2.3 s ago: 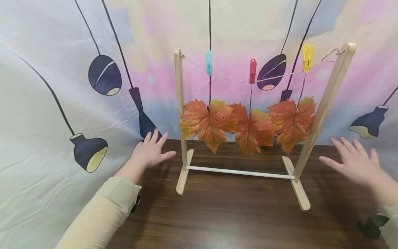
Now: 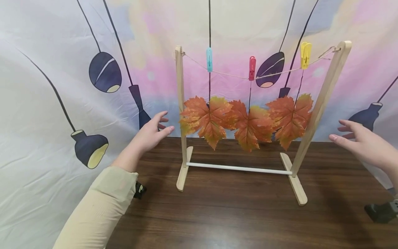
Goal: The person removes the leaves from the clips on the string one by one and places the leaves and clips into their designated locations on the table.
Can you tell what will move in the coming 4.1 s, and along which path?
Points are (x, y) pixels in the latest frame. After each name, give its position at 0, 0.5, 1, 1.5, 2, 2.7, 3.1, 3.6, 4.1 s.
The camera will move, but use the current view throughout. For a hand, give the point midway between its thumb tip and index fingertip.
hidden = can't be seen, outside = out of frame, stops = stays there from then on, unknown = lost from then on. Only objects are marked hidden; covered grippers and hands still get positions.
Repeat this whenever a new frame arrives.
left hand: (166, 119) (167, 118) (167, 116) (168, 114) (168, 112) (176, 110) (181, 109) (188, 108) (190, 106)
right hand: (332, 129) (328, 129) (326, 128) (321, 129) (315, 130) (306, 128) (300, 126) (297, 121) (289, 115)

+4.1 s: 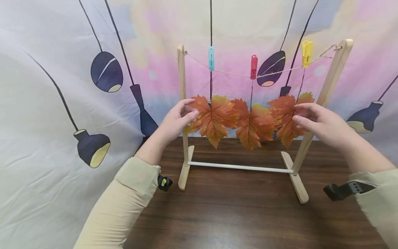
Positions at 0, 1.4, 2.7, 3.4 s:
left hand: (192, 105) (203, 98) (211, 91) (210, 87)
right hand: (291, 113) (259, 110) (226, 90) (220, 82)

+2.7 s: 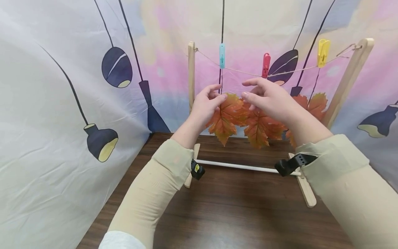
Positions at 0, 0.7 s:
right hand: (236, 89) (230, 80)

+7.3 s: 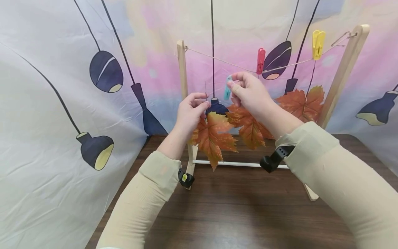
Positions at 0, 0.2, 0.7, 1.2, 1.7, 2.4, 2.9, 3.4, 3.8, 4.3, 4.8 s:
orange maple leaf: (211, 136) (210, 138) (207, 144) (205, 147) (204, 153) (197, 167) (194, 173) (191, 177) (187, 180) (185, 183) (181, 185)
light blue clothespin: (228, 89) (230, 92) (239, 102) (243, 110) (244, 116) (253, 129) (262, 131) (271, 134) (278, 138) (284, 145) (290, 153)
left hand: (204, 99) (203, 102) (201, 109) (203, 113) (202, 118) (196, 134) (195, 141) (196, 147) (196, 151) (194, 154) (192, 158)
right hand: (223, 80) (225, 84) (234, 94) (238, 102) (239, 109) (247, 124) (257, 125) (268, 129) (275, 133) (282, 142) (289, 149)

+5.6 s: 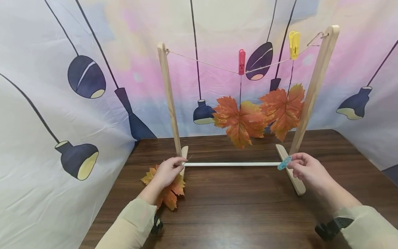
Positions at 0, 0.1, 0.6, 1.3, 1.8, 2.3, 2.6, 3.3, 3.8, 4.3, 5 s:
orange maple leaf: (166, 188) (166, 188) (167, 191) (161, 194) (159, 194) (154, 195) (152, 195) stops
light blue clothespin: (284, 163) (285, 165) (291, 172) (292, 180) (293, 182) (296, 189) (296, 190) (289, 190) (285, 191) (284, 192) (283, 193)
left hand: (180, 164) (180, 164) (181, 168) (179, 174) (176, 175) (172, 177) (170, 177) (168, 178) (169, 179) stops
right hand: (287, 161) (287, 163) (293, 170) (294, 178) (294, 180) (298, 188) (299, 190) (291, 190) (287, 192) (285, 194) (284, 195)

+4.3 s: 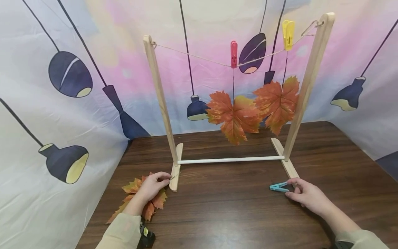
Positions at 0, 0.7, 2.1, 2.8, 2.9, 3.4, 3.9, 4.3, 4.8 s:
left hand: (165, 179) (165, 180) (164, 178) (159, 173) (160, 173) (166, 168) (172, 166) (176, 164) (183, 160)
right hand: (282, 189) (281, 190) (281, 189) (285, 185) (286, 184) (289, 178) (287, 172) (282, 167) (276, 159)

